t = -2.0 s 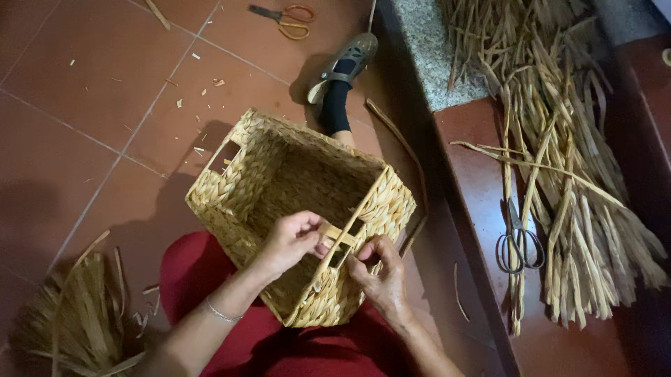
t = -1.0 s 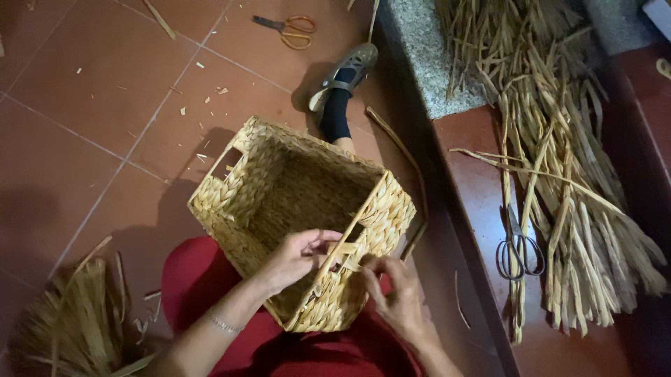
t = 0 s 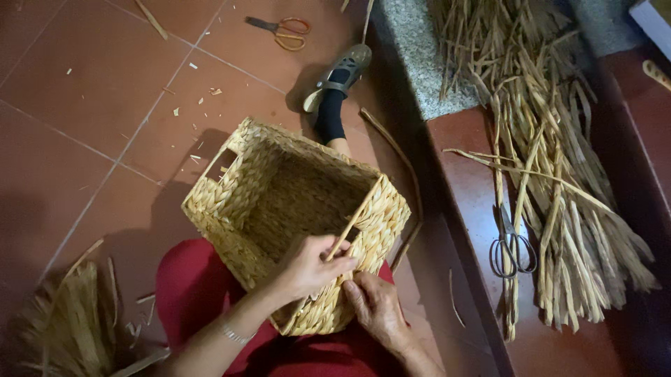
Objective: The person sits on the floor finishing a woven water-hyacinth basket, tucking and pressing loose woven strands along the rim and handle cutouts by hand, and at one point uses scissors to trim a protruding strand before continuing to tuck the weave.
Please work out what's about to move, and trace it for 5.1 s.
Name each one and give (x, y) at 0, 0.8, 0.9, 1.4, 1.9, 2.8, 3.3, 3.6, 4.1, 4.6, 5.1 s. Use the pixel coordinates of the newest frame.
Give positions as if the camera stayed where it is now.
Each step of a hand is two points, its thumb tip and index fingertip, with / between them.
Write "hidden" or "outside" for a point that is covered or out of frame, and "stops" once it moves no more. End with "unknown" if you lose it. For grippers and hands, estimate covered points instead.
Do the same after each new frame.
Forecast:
left hand: (351, 264)/(347, 253) (325, 241)/(337, 237) (316, 254)/(334, 238) (335, 252)/(339, 244) (323, 259)/(322, 253) (320, 256)/(322, 251) (320, 268)/(323, 258) (327, 271)/(329, 263) (319, 265)/(326, 258) (318, 262)/(331, 266) (333, 284)/(331, 268)
right hand: (348, 285)/(353, 290) (352, 293)/(350, 287) (357, 287)/(345, 280) (343, 276)/(343, 254) (350, 272)/(356, 269) (343, 275)/(350, 273) (337, 281)/(350, 273) (338, 281)/(349, 275) (337, 282)/(343, 278) (358, 306)/(365, 303) (341, 297)/(345, 304)

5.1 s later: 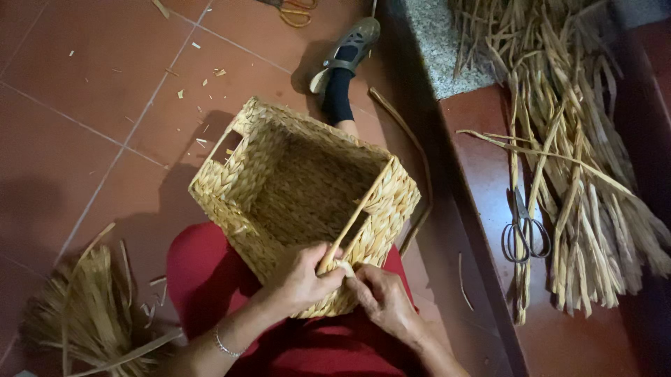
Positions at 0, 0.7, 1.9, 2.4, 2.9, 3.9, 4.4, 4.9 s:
left hand: (342, 268)/(340, 252) (325, 253)/(334, 258) (327, 260)/(334, 253) (323, 261)/(332, 254) (322, 263)/(334, 262) (343, 257)/(341, 242) (338, 255)/(348, 249) (319, 254)/(321, 246)
right hand: (350, 281)/(353, 288) (348, 265)/(340, 253) (342, 269)/(357, 263) (343, 270)/(354, 266) (344, 277)/(350, 266) (346, 283)/(351, 270) (326, 288)/(343, 253) (356, 282)/(359, 264)

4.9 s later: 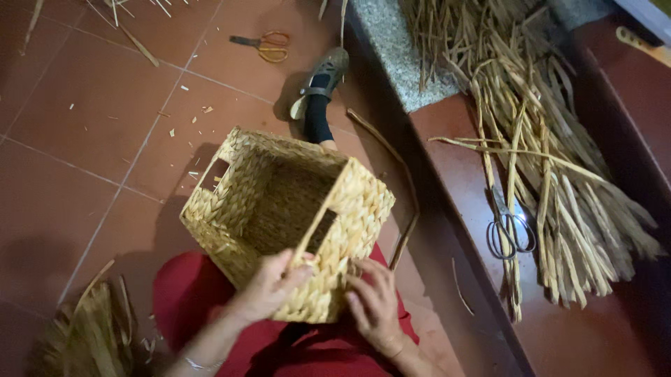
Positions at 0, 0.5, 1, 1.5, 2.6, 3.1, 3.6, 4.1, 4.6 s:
woven water-hyacinth basket: (287, 221) (268, 195) (273, 211) (254, 237) (207, 214) (208, 204) (204, 191) (210, 202) (224, 213)
left hand: (310, 269)/(312, 262) (211, 203)/(199, 197) (220, 197)/(213, 212) (231, 220)/(206, 233) (120, 260)/(100, 254) (122, 252)/(122, 254) (137, 253)/(124, 243) (152, 244)/(143, 225) (142, 240)/(136, 212)
right hand: (349, 294)/(350, 275) (361, 249)/(359, 238) (385, 203)/(372, 202) (348, 259)/(331, 260) (320, 215)/(322, 202) (312, 214)/(311, 185) (310, 265)/(313, 258) (479, 245)/(478, 237) (460, 180)/(469, 181)

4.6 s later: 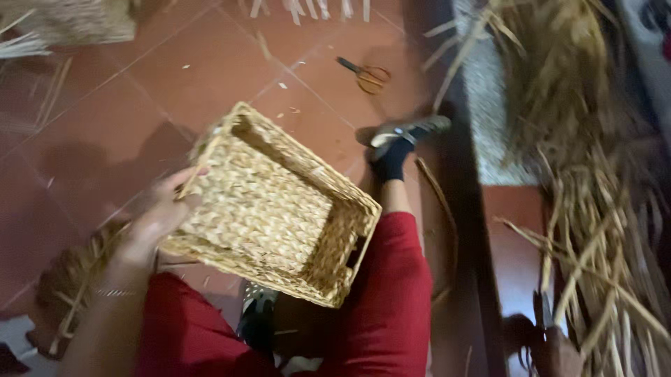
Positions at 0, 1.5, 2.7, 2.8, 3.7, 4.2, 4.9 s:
woven water-hyacinth basket: (270, 206) (286, 196) (280, 202) (279, 202) (277, 203) (277, 201) (284, 197)
black metal scissors: (546, 323) hidden (373, 200) (372, 201) (370, 219) (365, 207) (358, 184)
left hand: (194, 202)/(200, 176) (260, 155)/(239, 125) (359, 194)/(353, 196) (360, 196)/(354, 197) (359, 198)/(357, 199) (361, 197)/(355, 198) (331, 184)/(328, 190)
right hand: (507, 268)/(514, 273) (358, 130)/(374, 111) (374, 224)/(383, 204) (373, 224)/(381, 206) (363, 233)/(376, 224) (360, 224)/(371, 208) (368, 193)/(367, 218)

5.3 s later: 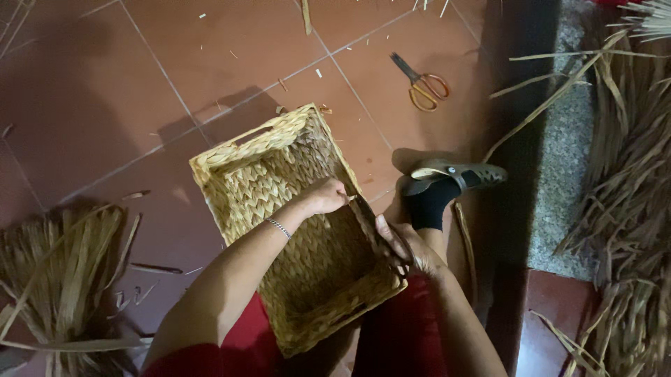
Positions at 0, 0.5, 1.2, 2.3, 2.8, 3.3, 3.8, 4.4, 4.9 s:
woven water-hyacinth basket: (299, 225) (299, 225) (299, 225) (299, 207) (302, 209) (308, 205) stops
black metal scissors: (384, 241) (382, 241) (453, 298) outside (422, 352) (357, 322) (348, 322) (442, 366) (423, 368)
left hand: (345, 199)/(344, 200) (348, 200)/(343, 204) (312, 194)/(312, 202) (305, 302)/(310, 288) (311, 289)/(314, 292) (320, 304)/(322, 299) (324, 294)/(328, 293) (341, 309)/(329, 291) (330, 303)/(322, 289)
right hand: (381, 219)/(381, 250) (376, 221)/(380, 248) (430, 249)/(420, 210) outside outside/(428, 340) (358, 353)/(351, 303) (351, 344)/(330, 308) (427, 375)/(439, 340) outside/(422, 351)

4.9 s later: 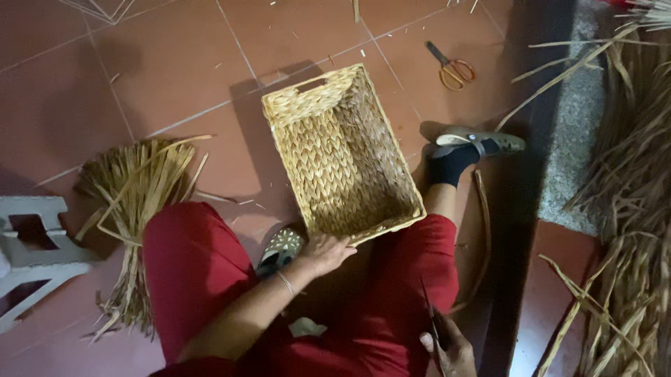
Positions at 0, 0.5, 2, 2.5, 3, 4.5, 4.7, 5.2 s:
woven water-hyacinth basket: (343, 157) (341, 161) (352, 167) (356, 168) (348, 168) stops
black metal scissors: (434, 319) (421, 310) (345, 263) (341, 263) (349, 290) (327, 263) (332, 258) (336, 252)
left hand: (354, 251)/(347, 241) (320, 241)/(320, 241) (342, 242)/(338, 242) (348, 239)/(340, 245) (321, 191)/(316, 194) (316, 228)/(317, 228) (317, 215)/(319, 223) (292, 208)/(286, 215)
right hand: (423, 331)/(435, 308) (405, 331)/(424, 298) (332, 277)/(344, 265) (336, 272)/(344, 269) (326, 298)/(343, 265) (307, 271)/(334, 266) (312, 262)/(331, 254) (331, 254)/(331, 247)

